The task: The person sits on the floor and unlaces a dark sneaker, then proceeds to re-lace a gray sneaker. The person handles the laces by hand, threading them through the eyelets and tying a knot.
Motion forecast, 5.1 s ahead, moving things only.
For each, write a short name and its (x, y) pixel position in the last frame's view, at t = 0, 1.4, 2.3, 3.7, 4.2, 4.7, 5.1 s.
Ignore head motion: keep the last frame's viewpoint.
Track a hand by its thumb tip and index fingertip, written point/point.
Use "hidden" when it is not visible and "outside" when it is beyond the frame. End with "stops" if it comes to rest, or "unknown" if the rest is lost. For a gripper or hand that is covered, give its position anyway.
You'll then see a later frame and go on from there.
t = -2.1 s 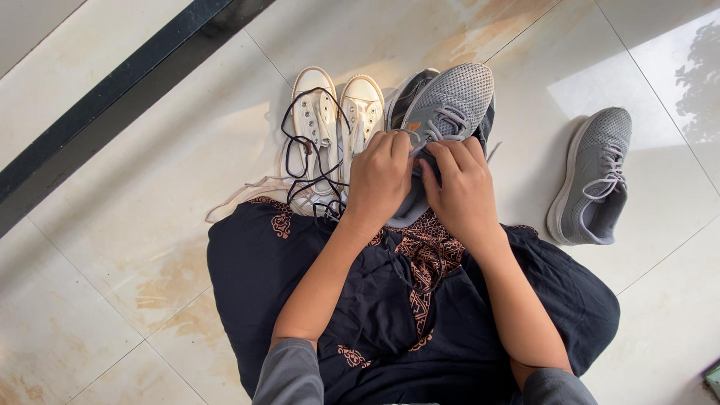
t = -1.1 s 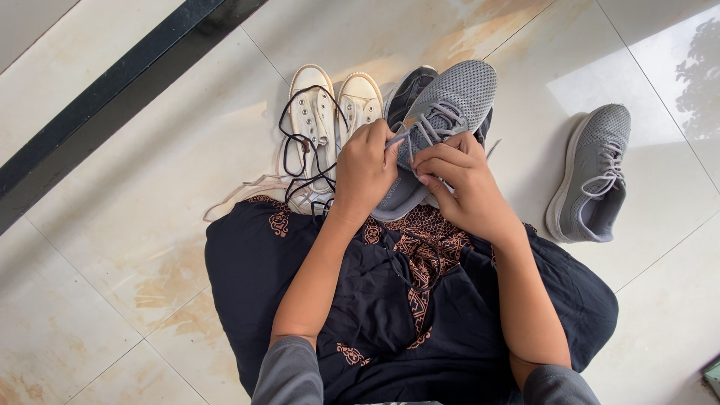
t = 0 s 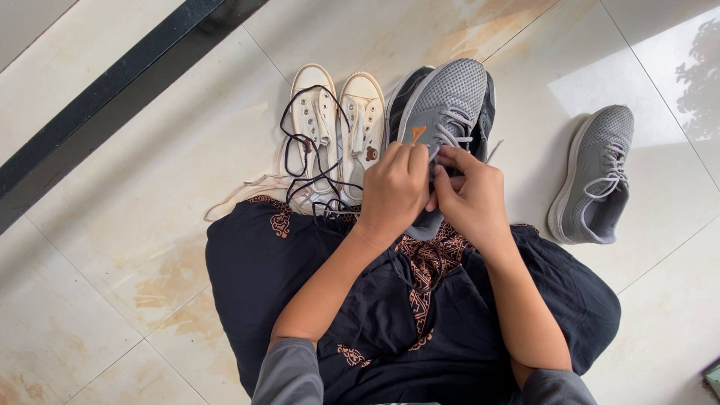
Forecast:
gray shoelace: (448, 135) (430, 142) (427, 150) (446, 137) (438, 139) (431, 144) (431, 148)
left hand: (425, 165)/(420, 161) (404, 147)/(393, 141) (403, 143)/(391, 143) (420, 161)/(418, 156) (415, 156)/(407, 148) (406, 144)/(393, 143) (403, 141)/(390, 141)
right hand: (437, 168)/(437, 149) (440, 196)/(441, 194) (436, 226)/(436, 216) (438, 171)/(442, 167) (440, 180)/(442, 176) (447, 200)/(449, 196) (457, 220)/(459, 214)

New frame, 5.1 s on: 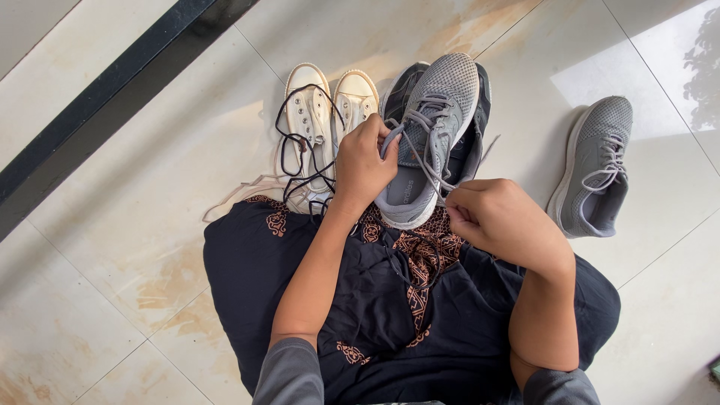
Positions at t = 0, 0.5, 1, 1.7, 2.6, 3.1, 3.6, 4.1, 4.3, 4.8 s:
gray shoelace: (424, 144) (424, 143) (441, 126) (443, 128) (437, 127) (435, 135) (435, 136) (440, 138) (440, 138) (444, 126)
left hand: (398, 138)/(384, 138) (398, 138)/(386, 138) (420, 159)/(417, 153) (420, 156)/(414, 154) (414, 149)/(403, 143) (411, 142)/(398, 143) (410, 141)/(397, 144) (411, 149)/(401, 146) (415, 156)/(407, 152) (417, 161)/(413, 150)
right hand: (452, 216)/(455, 209) (450, 198)/(456, 195) (442, 163)/(437, 146) (433, 157)/(436, 158) (438, 168)/(443, 168) (443, 179)/(448, 178) (452, 192)/(464, 198) (467, 182)/(482, 151) (435, 180)/(451, 144) (429, 158)/(432, 154)

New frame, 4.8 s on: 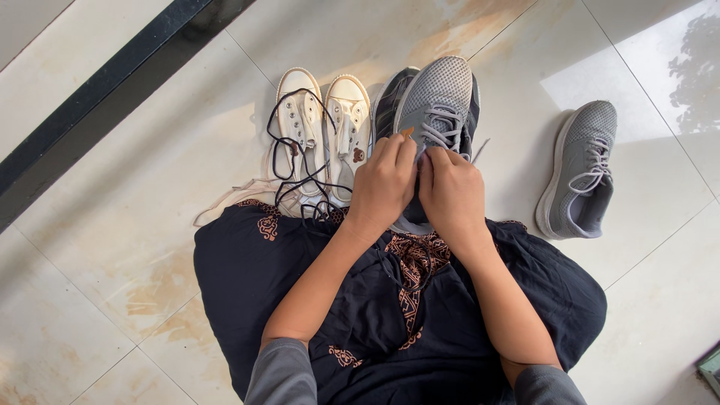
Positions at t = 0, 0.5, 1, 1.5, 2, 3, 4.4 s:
gray mesh sneaker: (430, 137) (415, 156) (434, 160) (431, 158) (420, 155) (415, 151) (411, 153)
gray shoelace: (439, 128) (420, 142) (443, 143) (436, 140) (430, 143) (417, 132) (411, 142)
left hand: (412, 163)/(409, 152) (396, 172)/(393, 157) (407, 168)/(405, 154) (400, 160)/(399, 152) (394, 155)/(391, 150) (416, 159)/(414, 142) (413, 155)/(411, 150)
right hand: (425, 160)/(427, 157) (403, 172)/(411, 175) (416, 170)/(423, 174) (421, 176)/(428, 181) (447, 197)/(456, 198) (437, 163)/(439, 149) (444, 151)/(442, 141)

